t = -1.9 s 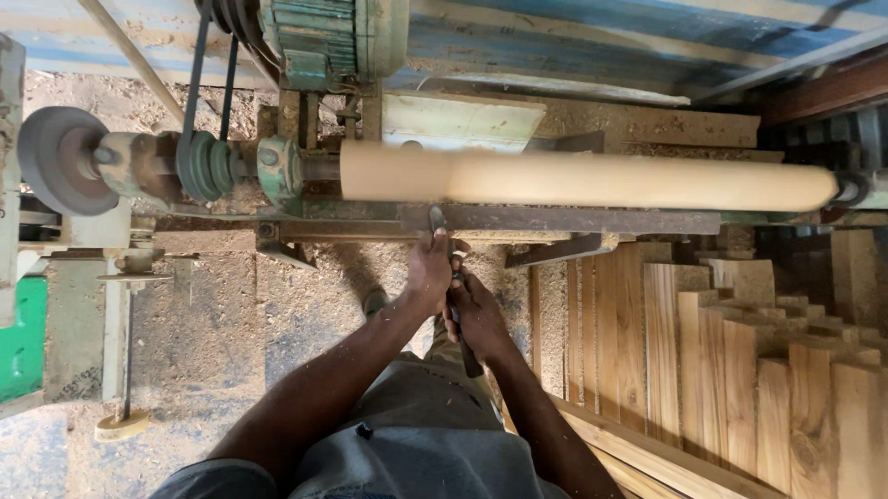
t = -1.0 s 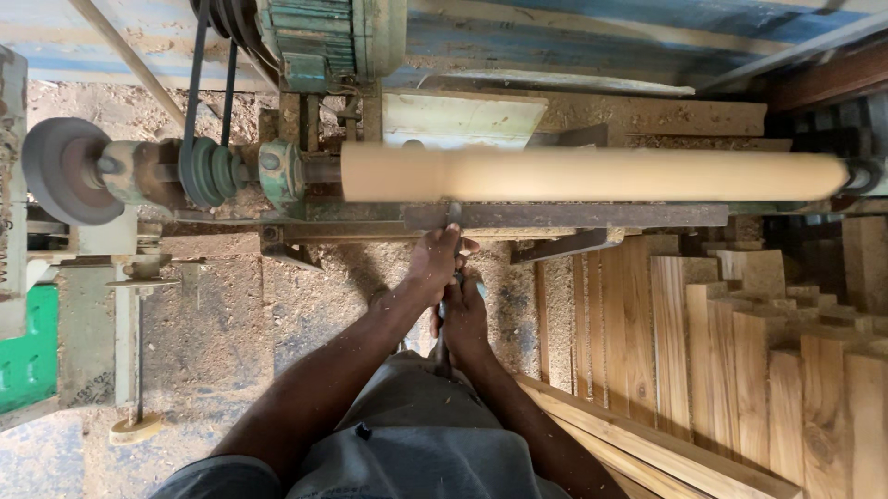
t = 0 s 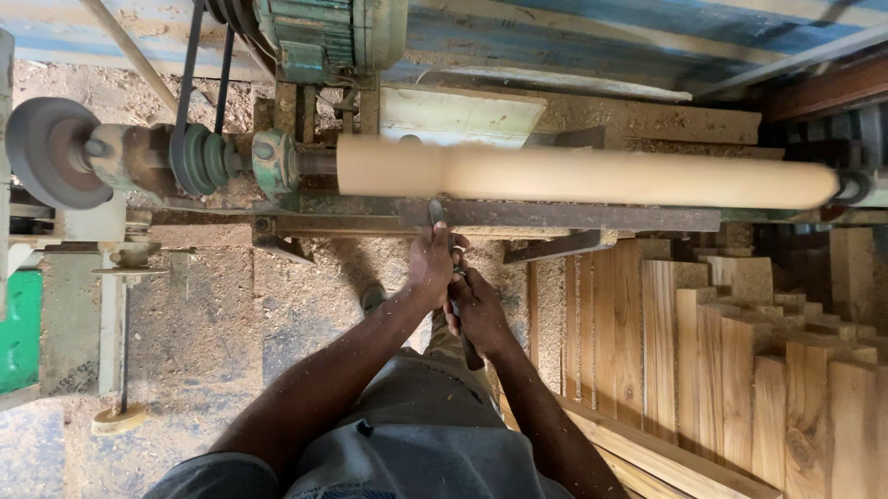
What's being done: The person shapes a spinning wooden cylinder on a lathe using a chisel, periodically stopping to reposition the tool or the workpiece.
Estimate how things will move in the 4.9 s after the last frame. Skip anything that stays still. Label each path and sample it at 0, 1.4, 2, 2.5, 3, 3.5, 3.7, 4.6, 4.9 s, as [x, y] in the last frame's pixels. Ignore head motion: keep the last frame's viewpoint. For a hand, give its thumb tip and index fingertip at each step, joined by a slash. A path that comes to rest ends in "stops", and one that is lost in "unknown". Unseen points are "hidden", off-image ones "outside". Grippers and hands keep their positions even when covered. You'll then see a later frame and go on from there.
metal chisel with dark handle: [454, 284] [452, 286] [462, 285] [466, 282] [461, 289] [476, 282] [469, 287] [471, 285] [476, 282]
left hand: [439, 223]/[456, 241] [462, 227]/[468, 233] [462, 222]/[474, 236] [457, 225]/[470, 241] [466, 230]/[477, 240] [460, 223]/[479, 243] stops
right hand: [455, 276]/[444, 286] [455, 278]/[441, 280] [464, 276]/[450, 284] [467, 272]/[458, 285] [463, 278]/[451, 276] [476, 271]/[468, 291] [472, 277]/[463, 288] [472, 274]/[461, 283] [474, 267]/[472, 285]

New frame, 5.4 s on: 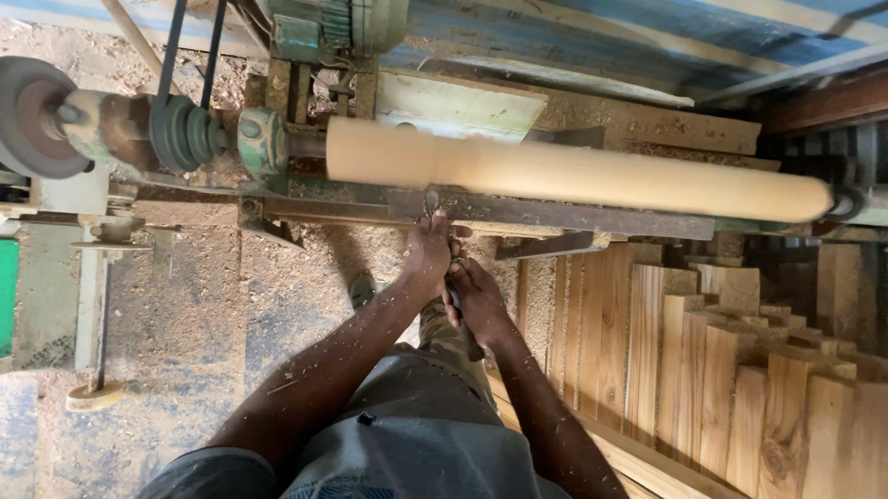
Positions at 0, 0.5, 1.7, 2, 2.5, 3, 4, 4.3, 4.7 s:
right hand: [454, 266]/[447, 281] [440, 268]/[429, 264] [442, 269]/[432, 276] [452, 267]/[446, 283] [456, 265]/[449, 279] stops

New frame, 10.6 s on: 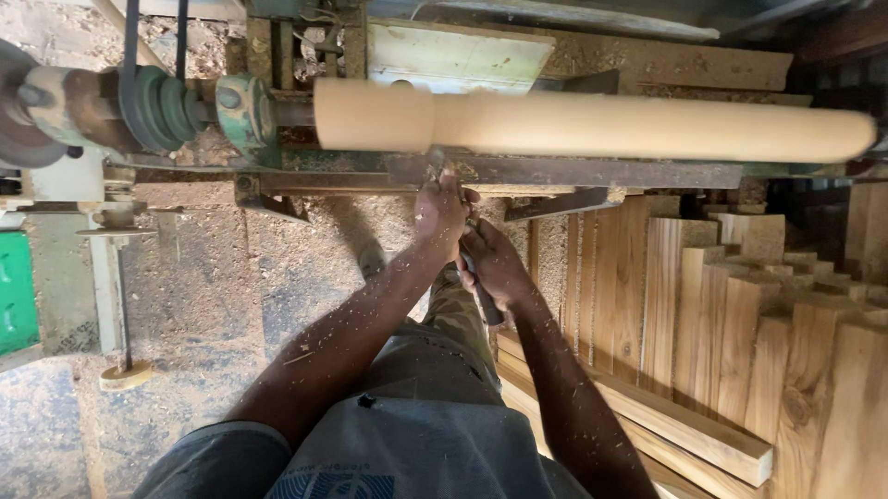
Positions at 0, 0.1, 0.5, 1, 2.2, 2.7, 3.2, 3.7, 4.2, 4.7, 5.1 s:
metal chisel with dark handle: [463, 238] [465, 238] [443, 249] [454, 247] [451, 250] [467, 246] [473, 238] [447, 246] [474, 236] [446, 248] [461, 242]
left hand: [449, 178]/[468, 197] [447, 180]/[463, 192] [459, 185]/[463, 192] [468, 182]/[474, 194] [457, 182]/[468, 193] [461, 181]/[474, 199] [450, 177]/[470, 196] [441, 176]/[456, 205] [452, 174]/[476, 197] [457, 181]/[467, 198] [446, 178]/[463, 199]
right hand: [465, 233]/[461, 248] [465, 231]/[463, 248] [446, 237]/[432, 250] [459, 238]/[447, 235] [454, 245]/[445, 246] [471, 236]/[457, 247] [472, 231]/[467, 250] [449, 235]/[437, 249] [480, 226]/[472, 243] [451, 236]/[442, 247] [463, 231]/[460, 253]

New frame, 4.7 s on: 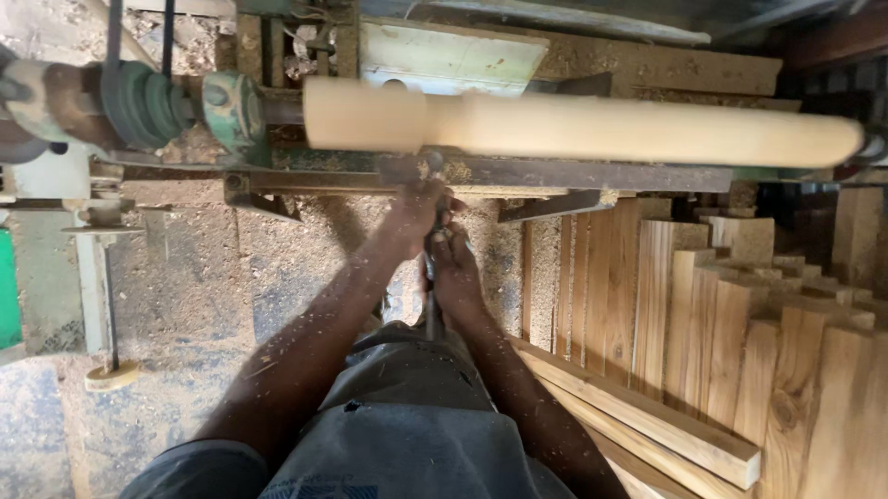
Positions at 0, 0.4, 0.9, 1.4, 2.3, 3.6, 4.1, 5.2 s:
metal chisel with dark handle: [433, 245] [448, 240] [454, 235] [448, 239] [442, 244] [450, 245] stops
right hand: [437, 233]/[428, 245] [449, 228]/[447, 251] [456, 223]/[453, 247] [451, 228]/[446, 253] [444, 233]/[433, 254] [442, 235]/[433, 247] [452, 226]/[438, 237] [454, 227]/[446, 216]

